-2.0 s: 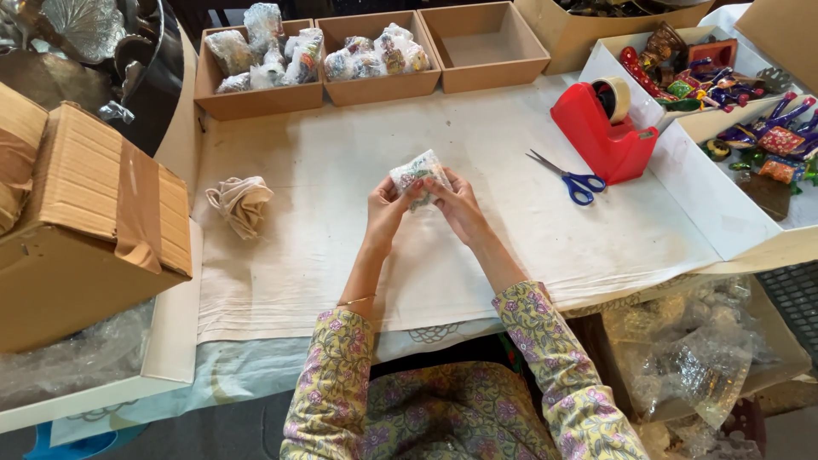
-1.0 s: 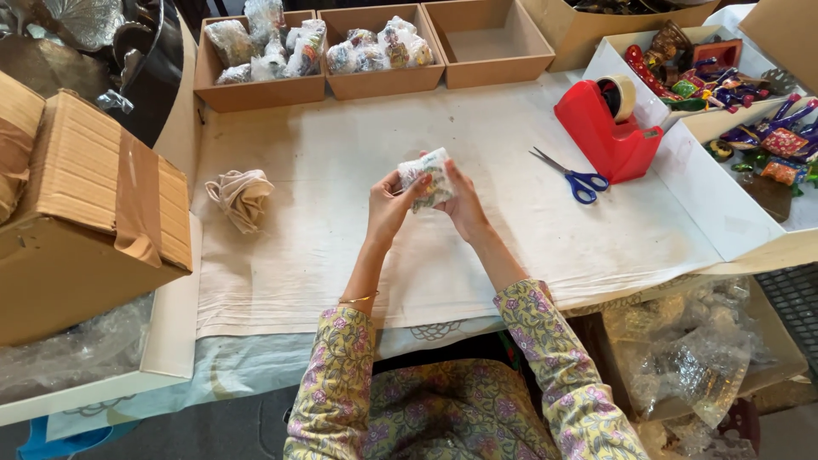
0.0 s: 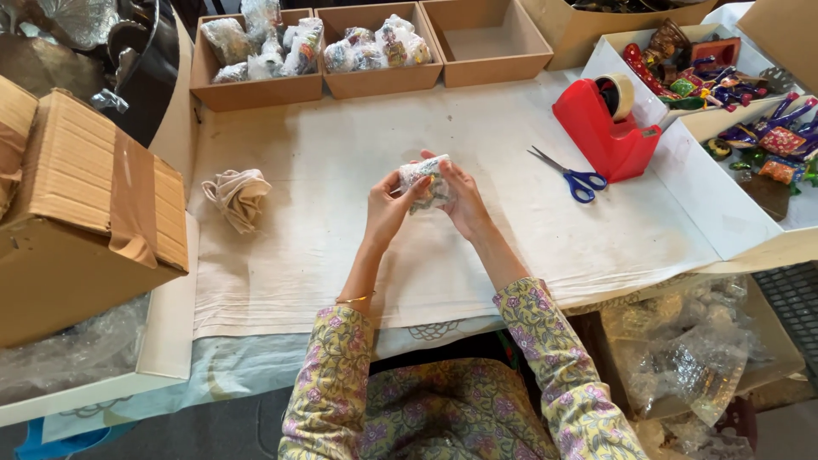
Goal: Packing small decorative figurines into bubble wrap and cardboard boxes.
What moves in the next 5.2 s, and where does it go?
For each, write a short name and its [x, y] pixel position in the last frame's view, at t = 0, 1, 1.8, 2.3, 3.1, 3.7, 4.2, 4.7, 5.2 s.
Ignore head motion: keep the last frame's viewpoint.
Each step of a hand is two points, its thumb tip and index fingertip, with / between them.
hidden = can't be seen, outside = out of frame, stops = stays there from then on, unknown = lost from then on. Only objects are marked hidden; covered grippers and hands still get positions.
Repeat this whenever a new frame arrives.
bubble-wrapped figurine: [426, 181] [429, 189] [414, 158] [412, 174] [411, 174] [411, 175] [416, 171] stops
left hand: [428, 181]/[423, 174] [435, 187]/[426, 186] [408, 174]/[399, 163] [411, 174]/[407, 165] [405, 170]/[409, 166] [415, 174]/[407, 168] [405, 168]/[399, 157] [409, 170]/[403, 166] [402, 164]/[398, 157]
right hand: [446, 160]/[424, 155] [450, 159]/[438, 161] [442, 165]/[435, 158] [428, 170]/[422, 157] [436, 166]/[424, 157] [426, 171]/[418, 164] [434, 168]/[425, 161] [423, 173]/[418, 167] [431, 168]/[423, 164]

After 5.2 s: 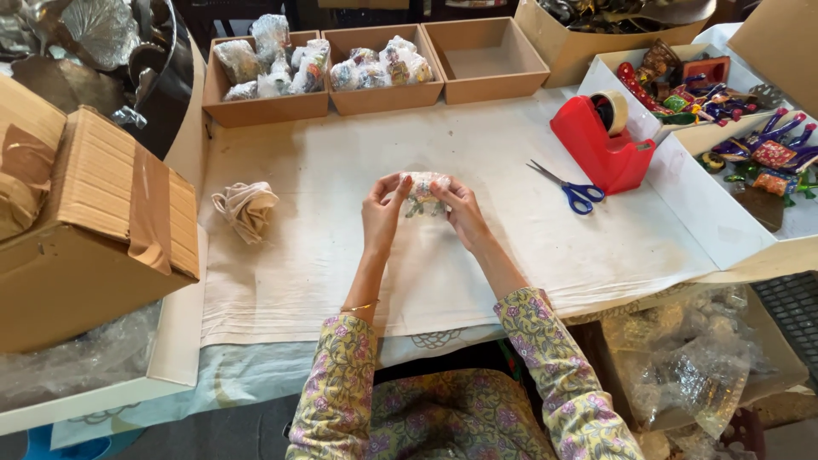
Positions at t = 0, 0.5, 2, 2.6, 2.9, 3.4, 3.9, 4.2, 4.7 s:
left hand: [407, 180]/[404, 173] [402, 180]/[402, 182] [425, 187]/[419, 190] [429, 184]/[415, 181] [426, 190]/[402, 172] [415, 179]/[417, 178] [417, 188]/[412, 179] [407, 182]/[404, 170] [424, 200]/[402, 184]
right hand: [436, 184]/[428, 180] [429, 187]/[423, 183] [433, 181]/[425, 178] [441, 179]/[432, 174] [438, 179]/[434, 173] [443, 178]/[441, 163] [439, 183]/[440, 161] [434, 186]/[434, 169] [446, 160]/[447, 157]

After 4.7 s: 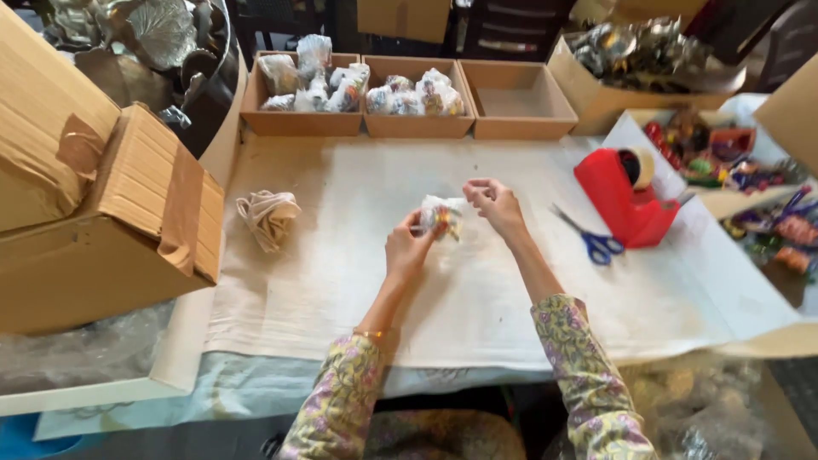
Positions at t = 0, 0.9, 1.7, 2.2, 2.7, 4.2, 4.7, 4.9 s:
bubble-wrapped figurine: [442, 216] [419, 174] [402, 108] [407, 77] [406, 66] [417, 70] stops
left hand: [445, 224]/[425, 207] [407, 180]/[389, 175] [395, 110]/[376, 119] [403, 85]/[375, 83] [401, 82]/[387, 72] [505, 437]/[540, 389] [411, 245]/[404, 229] [415, 245]/[410, 231]
right hand: [469, 187]/[470, 184] [470, 203]/[469, 197] [461, 211]/[460, 208] stops

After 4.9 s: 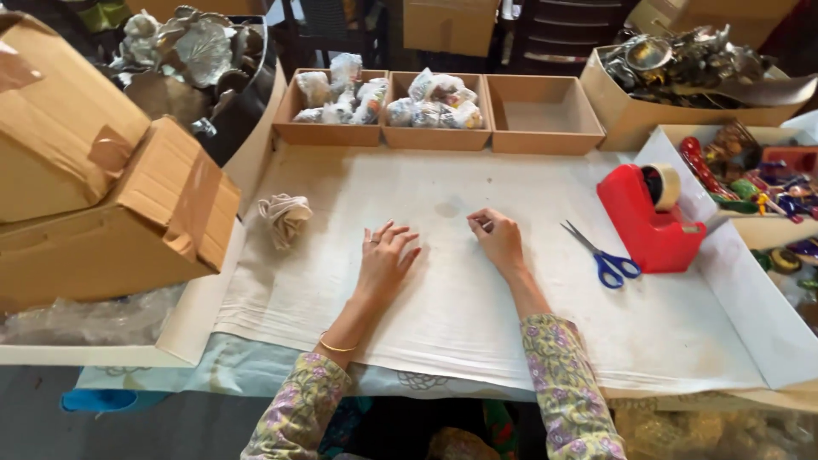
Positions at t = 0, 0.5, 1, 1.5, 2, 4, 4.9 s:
cream wiping cloth: [285, 217] [286, 214] [453, 252] [461, 291] [472, 302] [448, 308] [413, 224]
dark blue painted animal figurine: hidden hidden hidden hidden hidden outside [426, 240]
left hand: [418, 250]/[416, 235] [313, 227]/[297, 219] [454, 258]/[436, 221] [458, 296]/[478, 280] [473, 304]/[476, 300] [463, 296]/[460, 296] [407, 207]/[386, 205]
right hand: [471, 220]/[471, 217] [473, 225]/[473, 222] [461, 250]/[454, 238] [529, 285]/[525, 267] outside outside [439, 205]/[444, 192]

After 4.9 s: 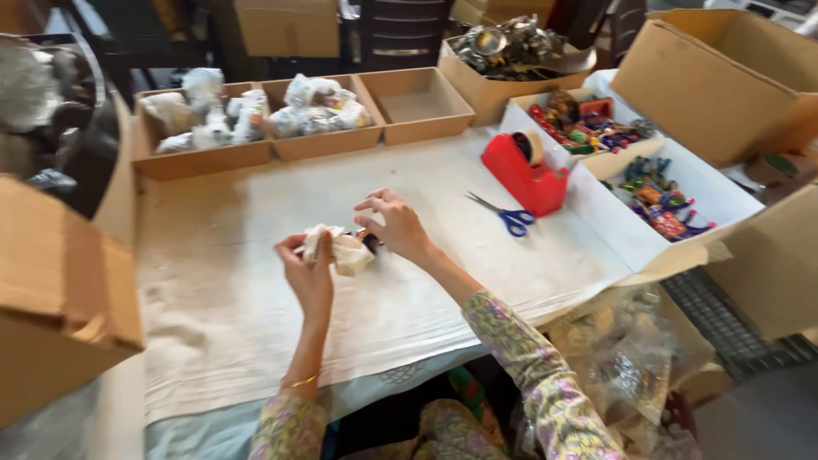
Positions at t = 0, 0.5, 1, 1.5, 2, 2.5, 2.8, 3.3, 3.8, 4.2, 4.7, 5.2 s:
cream wiping cloth: [335, 249] [379, 236] [385, 240] [366, 244] [372, 230] [368, 245] [359, 245] [367, 252] [266, 232] [411, 205] [366, 243] [365, 253]
dark blue painted animal figurine: [369, 239] [369, 239] [369, 239] [369, 239] [369, 239] [369, 239] [369, 239] [369, 239] [369, 239] [369, 239] [369, 239] [357, 277]
left hand: [326, 233]/[303, 237] [336, 248]/[327, 245] [359, 252]/[328, 225] [323, 235]/[324, 232] [325, 240]/[302, 215] [294, 240]/[279, 219] [333, 245]/[291, 222] [319, 238]/[308, 233] [284, 241]/[278, 245] [365, 260]/[358, 238] [333, 242]/[307, 225] [347, 251]/[325, 237]
right hand: [356, 224]/[358, 211] [409, 215]/[400, 206] [396, 244]/[387, 228] [397, 215]/[392, 213] [409, 213]/[408, 200] [414, 212]/[412, 209] [390, 226]/[389, 206] [371, 240]/[370, 211] [376, 230]/[370, 205] [408, 208]/[399, 199] [369, 250]/[367, 234] [361, 269]/[356, 245]

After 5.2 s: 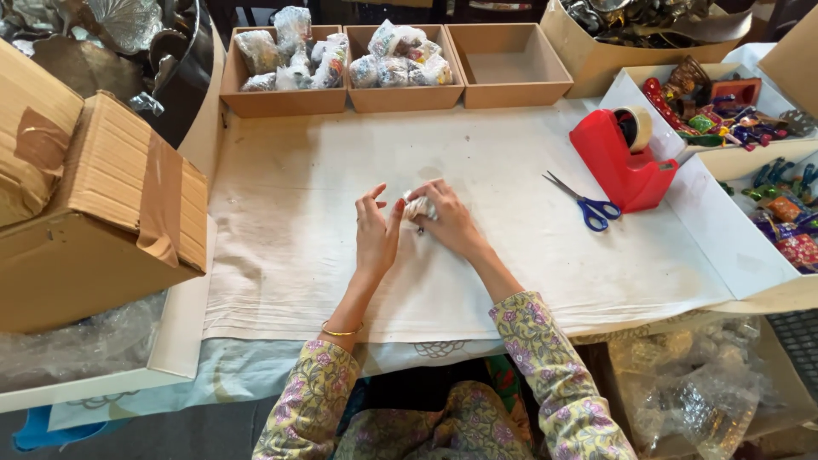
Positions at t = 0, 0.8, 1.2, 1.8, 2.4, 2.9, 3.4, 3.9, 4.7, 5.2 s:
cream wiping cloth: [419, 207] [456, 173] [456, 187] [441, 200] [454, 187] [449, 172] [449, 175] [452, 169] [448, 180] [454, 178]
dark blue painted animal figurine: [421, 221] [435, 199] [446, 213] [425, 203] [440, 196] [447, 186] [449, 166] [448, 178] [443, 176] [455, 183]
left hand: [402, 202]/[381, 185] [432, 198]/[428, 186] [448, 205]/[443, 192] [414, 188]/[411, 179] [425, 197]/[426, 181] [430, 193]/[431, 180] [435, 191]/[437, 177] [447, 202]/[432, 173] [436, 190]/[429, 179] [438, 196]/[434, 177]
right hand: [413, 222]/[411, 197] [492, 168]/[464, 163] [461, 172]/[454, 196] [442, 184]/[428, 179] [475, 168]/[457, 177] [467, 162]/[452, 162] [479, 157]/[449, 155] [457, 165]/[450, 157] [452, 169]/[436, 169] [473, 163]/[457, 166]

